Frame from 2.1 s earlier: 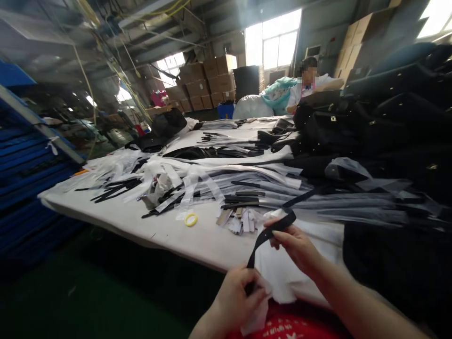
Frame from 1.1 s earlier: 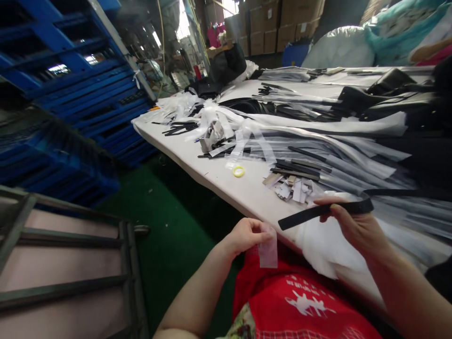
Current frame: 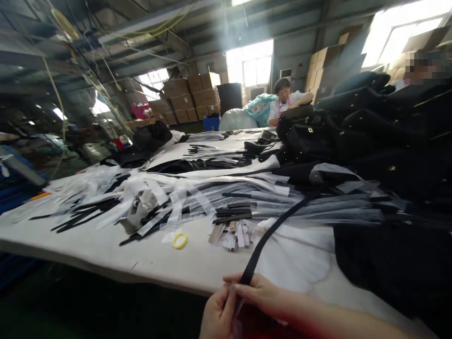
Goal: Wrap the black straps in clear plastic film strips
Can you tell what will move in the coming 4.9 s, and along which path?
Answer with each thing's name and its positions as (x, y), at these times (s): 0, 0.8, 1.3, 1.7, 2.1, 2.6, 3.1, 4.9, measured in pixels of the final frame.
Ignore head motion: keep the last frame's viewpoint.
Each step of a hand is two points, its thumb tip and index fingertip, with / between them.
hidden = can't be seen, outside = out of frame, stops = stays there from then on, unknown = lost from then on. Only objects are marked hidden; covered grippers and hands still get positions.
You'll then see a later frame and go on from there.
black strap: (272, 229) (268, 250) (258, 256) (260, 264) (257, 271) (314, 195) (305, 209) hidden
clear plastic film sleeve: (237, 309) (246, 294) (251, 276) (259, 271) (255, 276) (314, 195) (309, 209) hidden
left hand: (236, 293)/(239, 312) (247, 281)/(250, 300) (250, 265)/(250, 289) (256, 255)/(259, 278) (273, 279)/(266, 269) (241, 220)/(242, 212) (317, 244)/(317, 246) unknown
right hand: (239, 274)/(227, 269) (260, 246)/(245, 248) (267, 223)/(253, 229) (262, 229)/(250, 234) (272, 227)/(263, 240) (397, 156)/(377, 164) (390, 219)/(383, 212) (306, 187)/(307, 184)

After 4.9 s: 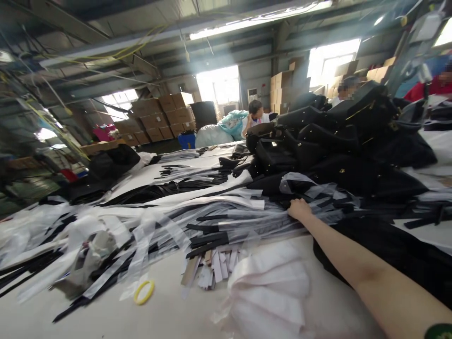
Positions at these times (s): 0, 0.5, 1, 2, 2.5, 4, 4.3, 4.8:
black strap: (300, 197) (301, 202) (263, 243) (270, 250) (260, 253) (246, 296) (247, 299) (280, 237)
clear plastic film sleeve: hidden hidden outside (230, 338) (228, 334) (243, 302) (245, 305) (280, 236)
right hand: (277, 200)/(278, 197) (275, 206)/(270, 203) (257, 325)/(236, 307) (251, 287)/(245, 285) (243, 291)/(235, 288) (242, 265)/(232, 274) (241, 275)/(229, 279) (342, 178)/(330, 185)

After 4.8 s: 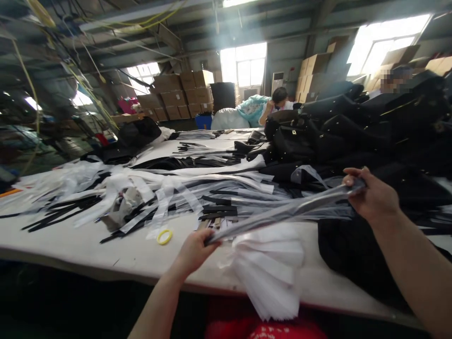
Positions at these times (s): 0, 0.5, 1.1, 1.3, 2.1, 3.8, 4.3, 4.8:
black strap: hidden hidden hidden hidden hidden (301, 183) (255, 206) (257, 211)
clear plastic film sleeve: hidden hidden (271, 220) (269, 220) (269, 219) hidden hidden (250, 300)
left hand: (220, 242)/(219, 244) (280, 239)/(278, 234) (269, 220)/(269, 224) (266, 222)/(263, 226) (263, 216)/(266, 228) unknown
right hand: (360, 167)/(346, 174) (350, 210)/(347, 201) (297, 225)/(294, 223) (285, 222)/(282, 219) (302, 222)/(298, 220) (289, 189)/(291, 190) (228, 264)/(216, 251) (227, 259)/(225, 272)

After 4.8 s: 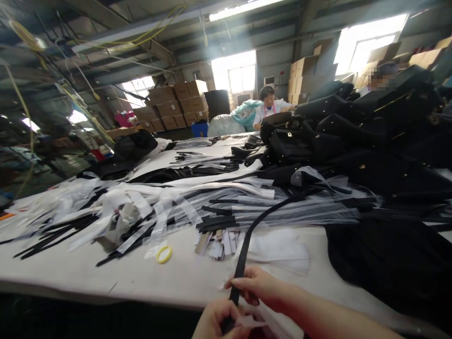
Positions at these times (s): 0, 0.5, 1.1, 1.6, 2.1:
black strap: (258, 219) (270, 230) (270, 229) (267, 230) (264, 220)
clear plastic film sleeve: (258, 322) (218, 319) (218, 322) (223, 316) (220, 321)
left hand: (244, 323)/(234, 331) (227, 303)/(224, 301) (224, 304)/(229, 304) (226, 310)/(232, 312) (225, 294)/(233, 309)
right hand: (230, 276)/(229, 289) (255, 254)/(245, 254) (253, 254)/(245, 253) (250, 254)/(242, 255) (253, 234)/(242, 236)

